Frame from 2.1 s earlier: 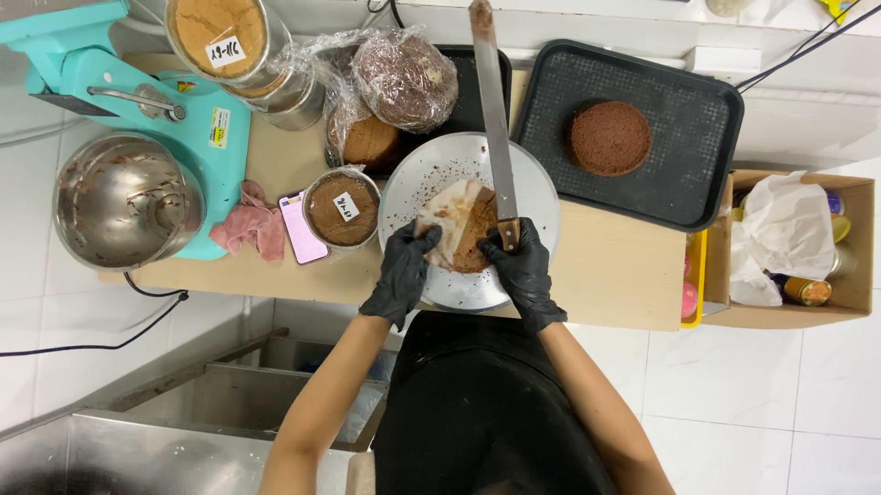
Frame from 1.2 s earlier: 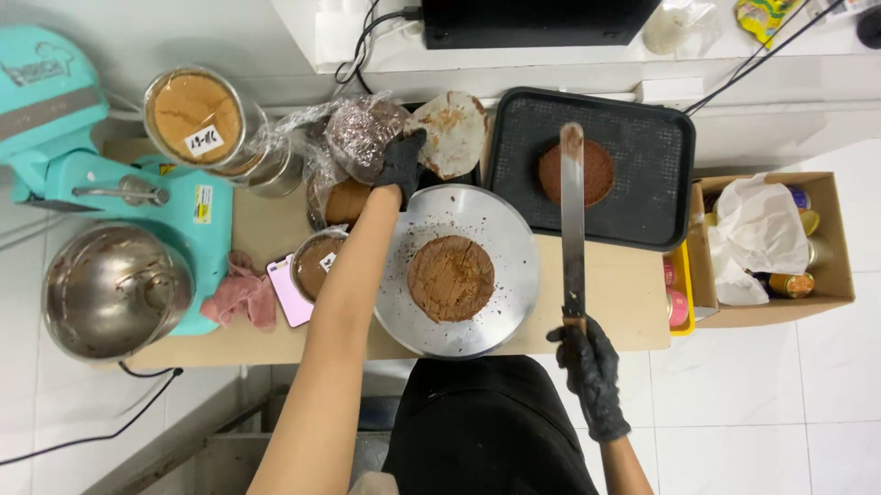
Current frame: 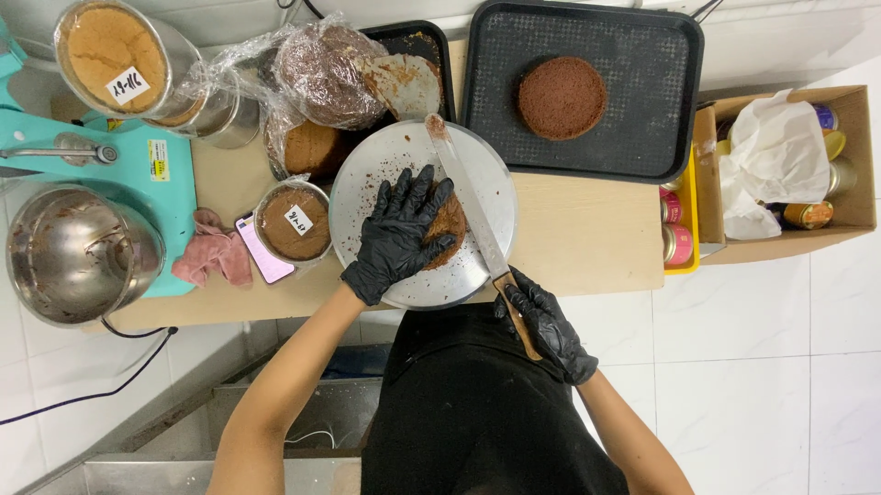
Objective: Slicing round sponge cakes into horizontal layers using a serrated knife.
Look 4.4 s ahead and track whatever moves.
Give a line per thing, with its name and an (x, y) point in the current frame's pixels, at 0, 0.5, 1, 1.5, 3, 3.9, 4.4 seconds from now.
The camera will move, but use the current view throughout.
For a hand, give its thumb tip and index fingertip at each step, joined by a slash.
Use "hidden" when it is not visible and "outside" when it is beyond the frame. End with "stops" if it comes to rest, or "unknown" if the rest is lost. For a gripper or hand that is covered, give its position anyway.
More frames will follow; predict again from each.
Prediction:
long serrated knife with wooden handle: (485, 239) (486, 241) (487, 258) (471, 244) (480, 262) (475, 257) (474, 272)
round chocolate sponge cake (base layer): (424, 226) (424, 226) (424, 226) (424, 217) (426, 206) (421, 204) (414, 208)
left hand: (453, 239)/(445, 182) (453, 238)/(444, 182) (454, 232)/(445, 180) (453, 222)/(436, 173) (461, 253)/(427, 193) (445, 254)/(388, 185) (438, 255)/(370, 193)
right hand: (509, 290)/(498, 274) (508, 294)/(497, 276) (511, 307)/(506, 286) (493, 298)/(488, 275) (504, 314)/(497, 300) (502, 305)/(491, 293) (504, 322)/(498, 301)

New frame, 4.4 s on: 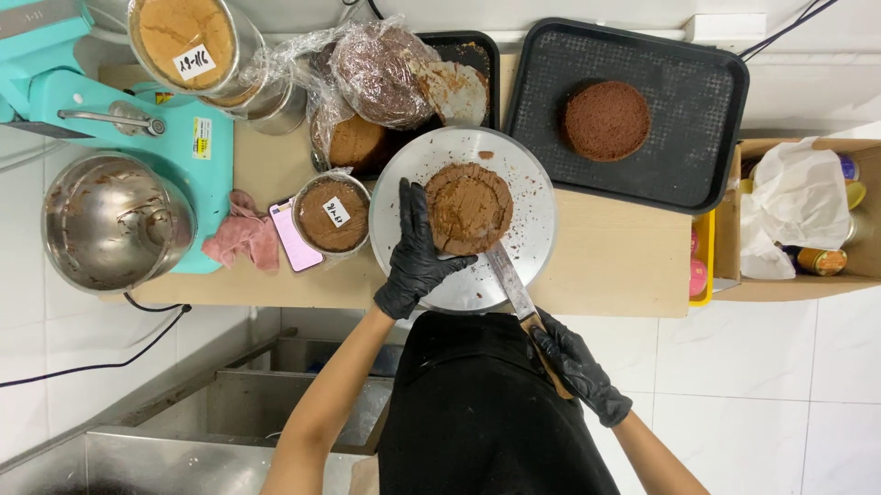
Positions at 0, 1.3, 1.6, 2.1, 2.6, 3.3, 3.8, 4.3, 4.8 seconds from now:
long serrated knife with wooden handle: (509, 279) (488, 276) (465, 252) (493, 241) (544, 269) (508, 253) (488, 241) (474, 246) (473, 261)
round chocolate sponge cake (base layer): (468, 209) (453, 207) (443, 219) (443, 219) (443, 219) (443, 219) (448, 226) stops
thin cracked cake top crust: hidden (448, 202) (429, 186) (431, 78) (463, 71) stops
left hand: (476, 258)/(421, 190) (440, 250)/(394, 208) (413, 217)/(380, 183) (413, 77)/(415, 63) (471, 228)/(472, 169) (477, 245)/(473, 184) (482, 241)/(476, 183) (482, 228)/(467, 177) (454, 225)/(429, 177)
right hand: (535, 332)/(529, 310) (516, 327)/(507, 304) (493, 317)/(489, 280) (508, 305)/(515, 258) (561, 335)/(558, 309) (528, 314)/(521, 283) (508, 297)/(502, 273) (500, 300)/(496, 279) (506, 310)/(498, 285)

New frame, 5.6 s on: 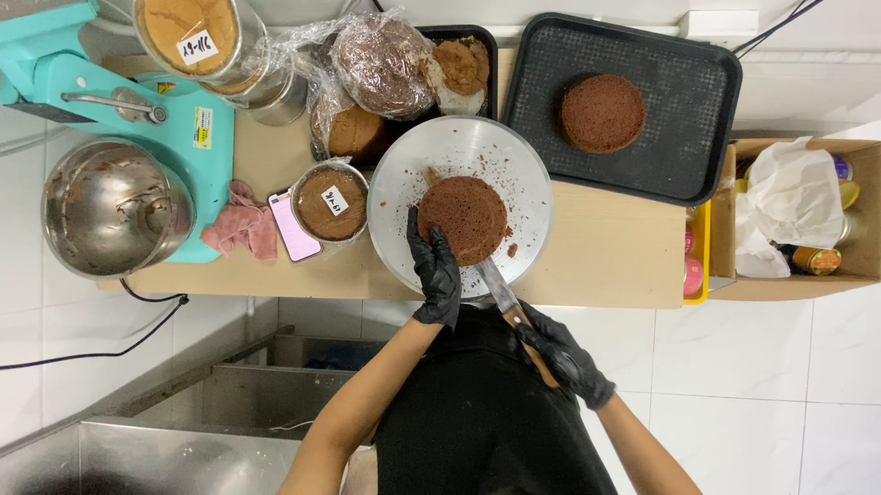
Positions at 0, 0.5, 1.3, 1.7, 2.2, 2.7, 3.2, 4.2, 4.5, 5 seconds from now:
long serrated knife with wooden handle: (494, 281) (485, 272) (465, 256) (478, 260) (588, 283) (521, 239) (518, 252) (471, 237) (493, 268) (470, 263)
round chocolate sponge cake (base layer): (463, 220) (477, 224) (475, 203) (475, 203) (475, 203) (475, 203) (467, 195) (452, 190) (446, 197) (442, 202)
thin round chocolate cake layer: hidden hidden (478, 205) (509, 157) (604, 114) stops
left hand: (435, 228)/(416, 209) (447, 225)/(430, 201) (405, 239)/(397, 216) (493, 158)/(489, 143) (533, 127)/(526, 83) (486, 221)/(475, 161) (491, 220)/(482, 158) (487, 196)/(451, 147) (426, 183)/(392, 151) (417, 208)/(405, 185)
right hand: (522, 330)/(516, 305) (514, 328)/(505, 302) (500, 306)/(484, 287) (537, 341)/(513, 320) (593, 348)/(587, 323) (536, 291)/(527, 265) (538, 302)/(531, 276) (490, 288)/(484, 267) (525, 325)/(520, 294) (499, 314)/(498, 291)

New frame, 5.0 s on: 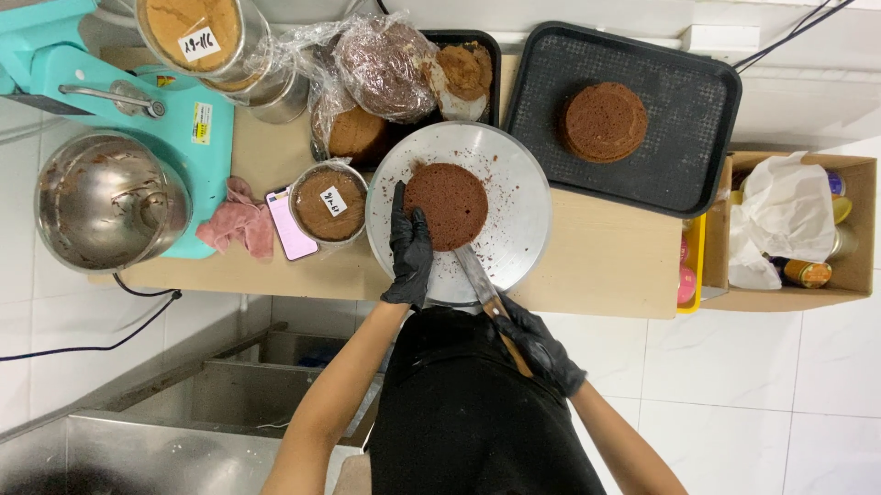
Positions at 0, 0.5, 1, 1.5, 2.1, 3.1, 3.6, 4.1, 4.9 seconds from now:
long serrated knife with wooden handle: (471, 267) (450, 256) (452, 251) (452, 253) (489, 259) (523, 242) (514, 222) (505, 250) (482, 249)
round chocolate sponge cake (base layer): (445, 206) (443, 214) (454, 218) (462, 211) (462, 211) (462, 211) (463, 201) (458, 200) (447, 203)
thin round chocolate cake layer: hidden hidden hidden (449, 212) (500, 152) (587, 122) stops
left hand: (419, 211)/(407, 187) (428, 242)/(400, 217) (435, 260)/(415, 235) (425, 289)/(431, 265) (478, 160)/(488, 158) (495, 225)/(490, 163) (497, 225)/(492, 162) (494, 213)/(481, 156) (465, 190)/(445, 141)
right hand: (499, 320)/(498, 296) (475, 306)/(466, 286) (479, 304)/(473, 279) (484, 303)/(476, 277) (541, 339)/(520, 319) (539, 292)/(529, 271) (535, 271)/(527, 247) (527, 303)/(523, 273) (523, 307)/(512, 279)

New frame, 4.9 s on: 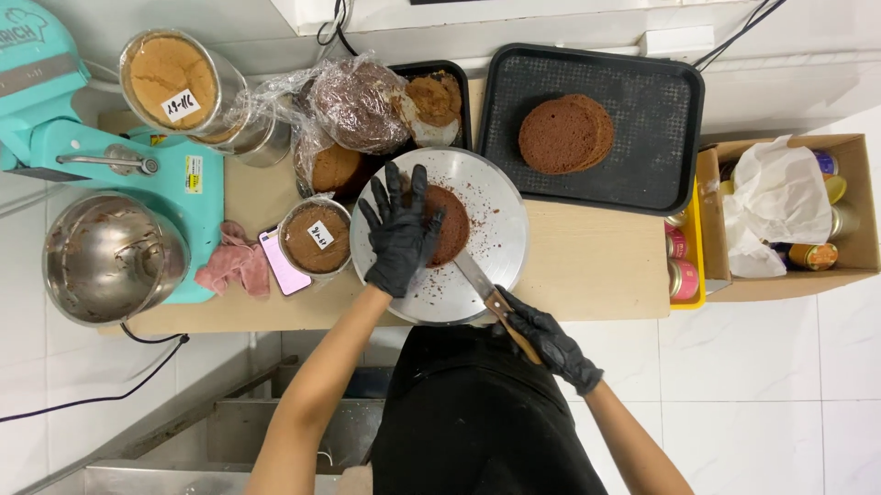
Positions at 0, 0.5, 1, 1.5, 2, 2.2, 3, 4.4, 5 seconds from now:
long serrated knife with wooden handle: (467, 267) (475, 286) (484, 295) (478, 293) (464, 276) (469, 278) (432, 284) (562, 282) (594, 287)
round chocolate sponge cake (base layer): (428, 226) (426, 229) (428, 239) (435, 237) (442, 236) (444, 236) (444, 228) (476, 197) (557, 126)
thin round chocolate cake layer: hidden hidden hidden hidden hidden (440, 234) (449, 203) (557, 120) hidden
left hand: (444, 212)/(420, 167) (418, 214)/(390, 182) (430, 247)/(400, 211) (436, 248)/(394, 232) (433, 274)/(407, 248) (430, 272)/(413, 251) (403, 191)/(423, 185) (462, 180)/(462, 168) (525, 153)/(526, 134)
right hand: (510, 321)/(499, 293) (517, 344)/(509, 316) (525, 349)/(518, 323) (510, 346)/(505, 321) (495, 329)/(490, 303) (506, 332)/(497, 315) (506, 343)/(483, 327) (570, 344)/(572, 315) (586, 351)/(594, 323)

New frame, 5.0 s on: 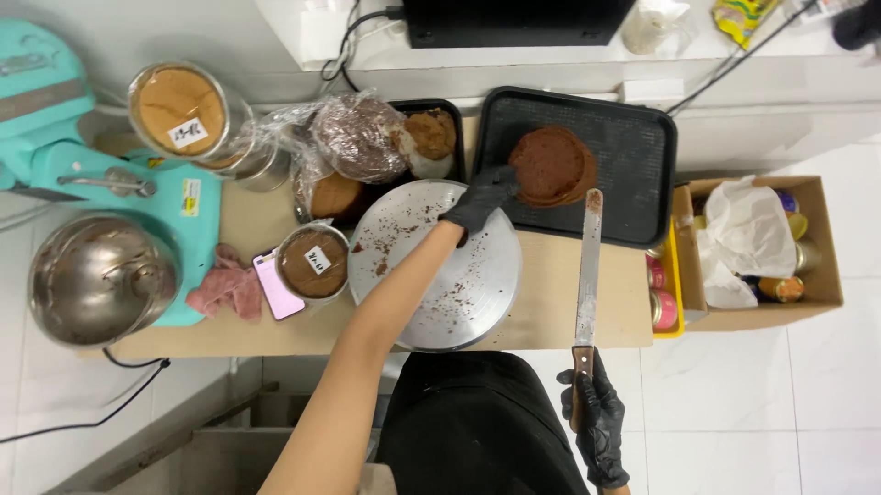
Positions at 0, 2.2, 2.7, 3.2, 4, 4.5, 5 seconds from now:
long serrated knife with wooden handle: (586, 313) (565, 298) (556, 294) (492, 275) (478, 272) (477, 290) (477, 319)
round light brown sponge cake: (336, 195) (348, 190) (300, 177) (416, 253) (425, 260) stops
left hand: (518, 186)/(518, 169) (341, 173)/(335, 153) (311, 175)/(303, 156) (398, 250)/(396, 233) (459, 274)/(457, 226) (456, 264)/(455, 222) (456, 256)/(441, 212)
right hand: (582, 375)/(588, 348) (557, 364)/(565, 342) (552, 355)/(559, 332) (508, 341)/(509, 314) (500, 331)/(498, 304) (503, 351)/(501, 323) (501, 370)/(501, 341)

